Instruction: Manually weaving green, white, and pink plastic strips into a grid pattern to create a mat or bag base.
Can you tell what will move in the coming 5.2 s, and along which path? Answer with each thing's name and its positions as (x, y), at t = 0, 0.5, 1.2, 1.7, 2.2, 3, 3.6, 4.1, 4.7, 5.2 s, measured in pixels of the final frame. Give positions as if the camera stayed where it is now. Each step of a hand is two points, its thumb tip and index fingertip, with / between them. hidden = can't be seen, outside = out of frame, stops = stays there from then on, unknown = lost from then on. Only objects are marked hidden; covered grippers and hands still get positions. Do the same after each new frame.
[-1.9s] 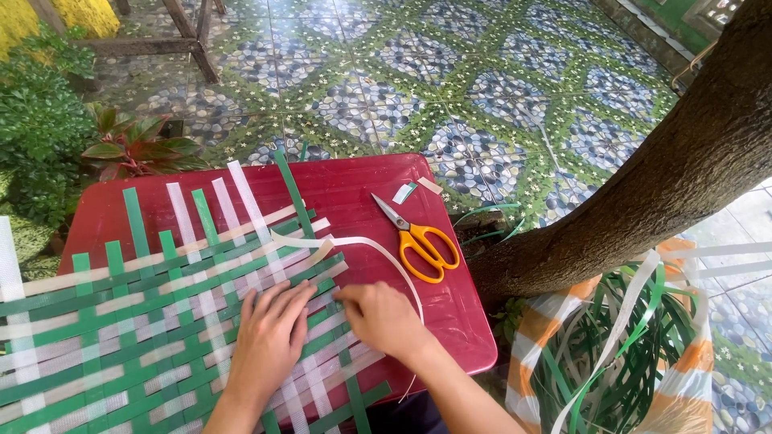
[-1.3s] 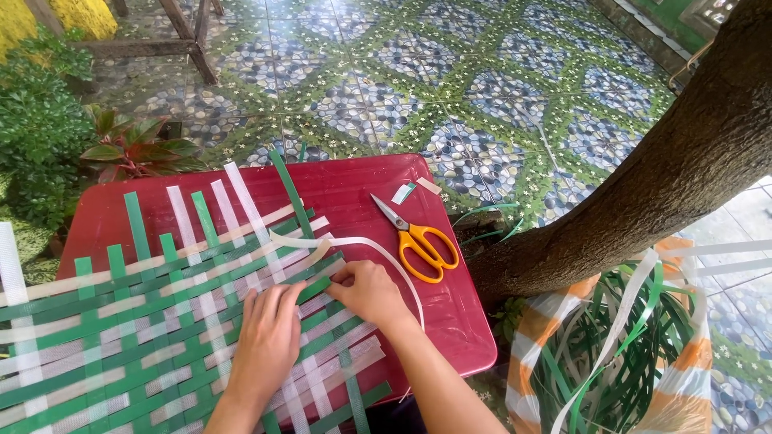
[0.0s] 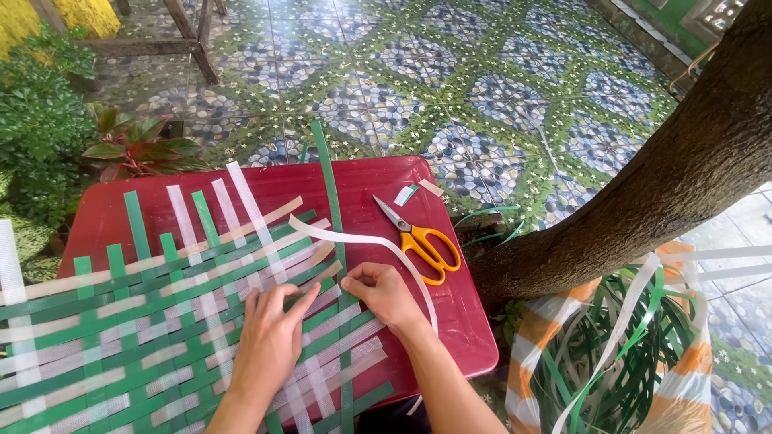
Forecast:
loose white plastic strip: (405, 259) (405, 259) (405, 259) (405, 259) (417, 287) (401, 268) (403, 272) (404, 274) (406, 274) (408, 281)
left hand: (297, 321)/(315, 286) (295, 325)/(321, 292) (304, 322)/(322, 295) (307, 324)/(319, 285) (310, 334)/(340, 287) (310, 346)/(331, 294) (347, 361)/(330, 301) (342, 368)/(330, 306) (335, 370)/(321, 309) (332, 368)/(321, 308)
right hand: (340, 280)/(339, 287) (338, 282)/(338, 288) (342, 281)/(338, 284) (336, 293)/(340, 295) (367, 245)/(367, 247) (347, 244)/(339, 243) (349, 241)/(337, 231) (341, 247)/(331, 231) (339, 244)/(331, 232) (332, 233)/(309, 219)

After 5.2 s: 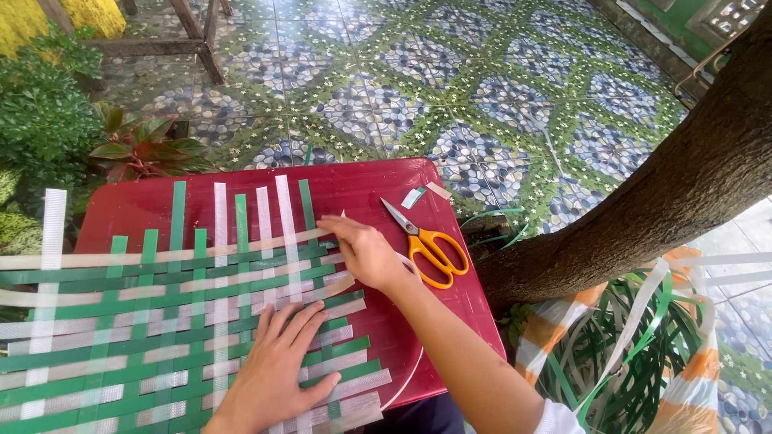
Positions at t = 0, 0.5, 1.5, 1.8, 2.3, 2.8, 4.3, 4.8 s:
loose white plastic strip: (417, 275) (417, 275) (417, 275) (417, 275) (417, 275) (417, 275) (448, 334) (466, 332)
left hand: (340, 374)/(329, 313) (339, 371)/(328, 312) (346, 370)/(312, 296) (346, 372)/(316, 298) (339, 380)/(314, 314) (328, 377)/(321, 313) (338, 364)/(323, 306) (345, 364)/(326, 300)
right hand: (341, 238)/(318, 223) (340, 243)/(318, 237) (327, 270)/(328, 277) (320, 258)/(331, 281) (263, 303)/(300, 282) (281, 292)/(303, 293) (442, 290)/(458, 283) (452, 340)/(456, 361)

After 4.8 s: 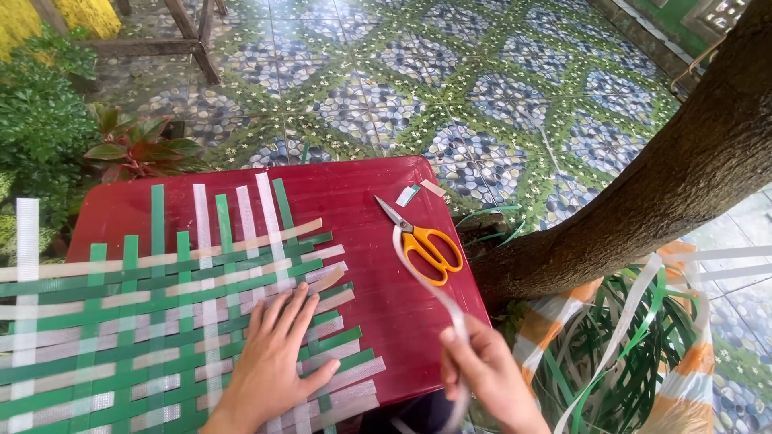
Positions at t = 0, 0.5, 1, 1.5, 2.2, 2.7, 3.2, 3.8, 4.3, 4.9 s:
woven mat of green, white and pink strips: (181, 336) (194, 328) (216, 323) (226, 323) (227, 321) (211, 326) (206, 320) (191, 307) (181, 309) (182, 312)
loose white plastic strip: (458, 325) (405, 274) (369, 305) (389, 293) (379, 305) (375, 297) (500, 277) (463, 312) (467, 311) (424, 336)
left hand: (339, 359)/(318, 296) (324, 328)/(294, 269) (317, 379)/(275, 310) (332, 367)/(289, 303) (327, 370)/(289, 304) (316, 366)/(274, 306) outside/(275, 406) outside/(206, 383) outside/(166, 391) outside/(172, 388)
right hand: (443, 333)/(448, 354) (385, 280)/(366, 282) (359, 312)/(369, 338) (367, 305)/(369, 310) (368, 305)/(363, 310) (347, 297)/(352, 299) (491, 287)/(448, 296) (474, 319)/(470, 333) (481, 320)/(472, 317) (432, 343)/(421, 336)

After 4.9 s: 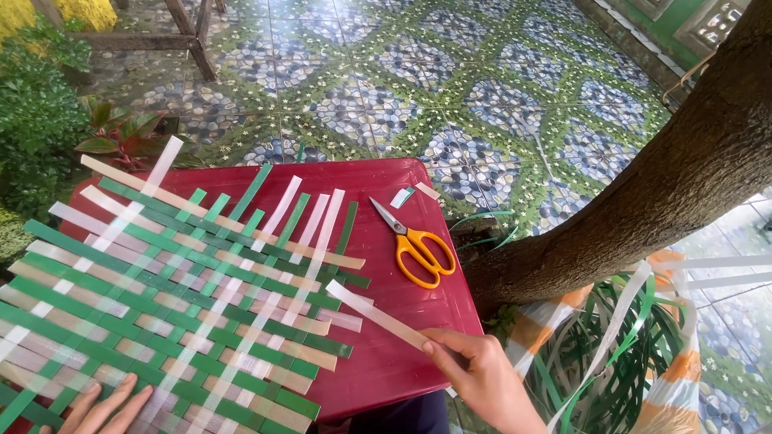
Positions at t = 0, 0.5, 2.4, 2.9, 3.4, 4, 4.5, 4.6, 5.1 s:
woven mat of green, white and pink strips: (171, 310) (171, 309) (169, 314) (169, 314) (169, 314) (168, 312) (149, 292) (145, 287) (140, 296)
loose white plastic strip: (416, 339) (418, 350) (485, 393) (490, 410) (494, 398) (497, 324) (500, 310) (538, 308) (520, 332)
left hand: outside/(158, 387) outside/(157, 385) (304, 430)/outside (311, 409)/(266, 415) (318, 433)/outside outside/(198, 373) (242, 354)/(205, 316) (244, 341)/(206, 308) (247, 358)/(217, 323)
right hand: (424, 346)/(414, 339) (426, 356)/(419, 362) unknown

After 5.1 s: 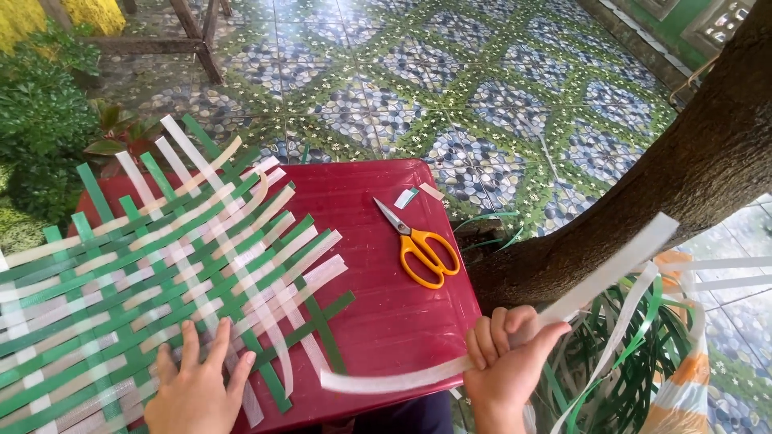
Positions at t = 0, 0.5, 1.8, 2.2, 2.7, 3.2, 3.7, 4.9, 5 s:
woven mat of green, white and pink strips: (151, 293) (151, 283) (154, 282) (162, 290) (174, 299) (175, 292) (181, 289) (165, 296) (167, 301)
loose white plastic strip: (525, 332) (397, 366) (433, 354) (449, 345) (392, 341) (396, 325) (391, 313) (410, 323) (411, 324)
left hand: (254, 356)/(224, 322) (256, 336)/(224, 306) (258, 342)/(226, 309) (274, 367)/(237, 320) (289, 376)/(247, 335) (261, 385)/(249, 328) (246, 380)/(250, 330) (241, 429)/(223, 377) (204, 406)/(197, 359)
right hand: (569, 323)/(509, 330) (405, 380)/(405, 400) (432, 362)/(419, 369) (440, 357)/(440, 358) (362, 341)/(366, 351) (376, 316)/(378, 329) (371, 305)/(376, 316) (401, 309)/(378, 323) (408, 309)/(381, 318)

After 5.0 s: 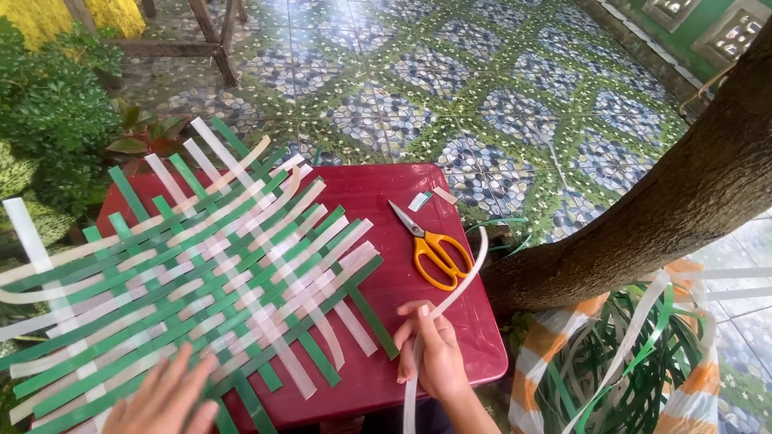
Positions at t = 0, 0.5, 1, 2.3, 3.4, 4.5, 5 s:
woven mat of green, white and pink strips: (191, 292) (209, 294) (204, 293) (220, 303) (228, 309) stops
loose white plastic strip: (426, 322) (433, 318) (458, 313) (461, 312) (421, 319) (381, 317) (384, 317)
left hand: (221, 396)/(215, 351) (258, 420)/(242, 366) (233, 419)/(206, 378) (280, 375)/(242, 311) (284, 397)/(264, 319) (293, 393)/(272, 314) (292, 393)/(272, 313)
right hand: (423, 307)/(396, 315) (432, 309)/(403, 308) (463, 298)/(430, 296) (466, 297)/(438, 298) (390, 314)/(408, 343) (362, 314)/(367, 326) (361, 316)/(369, 328)

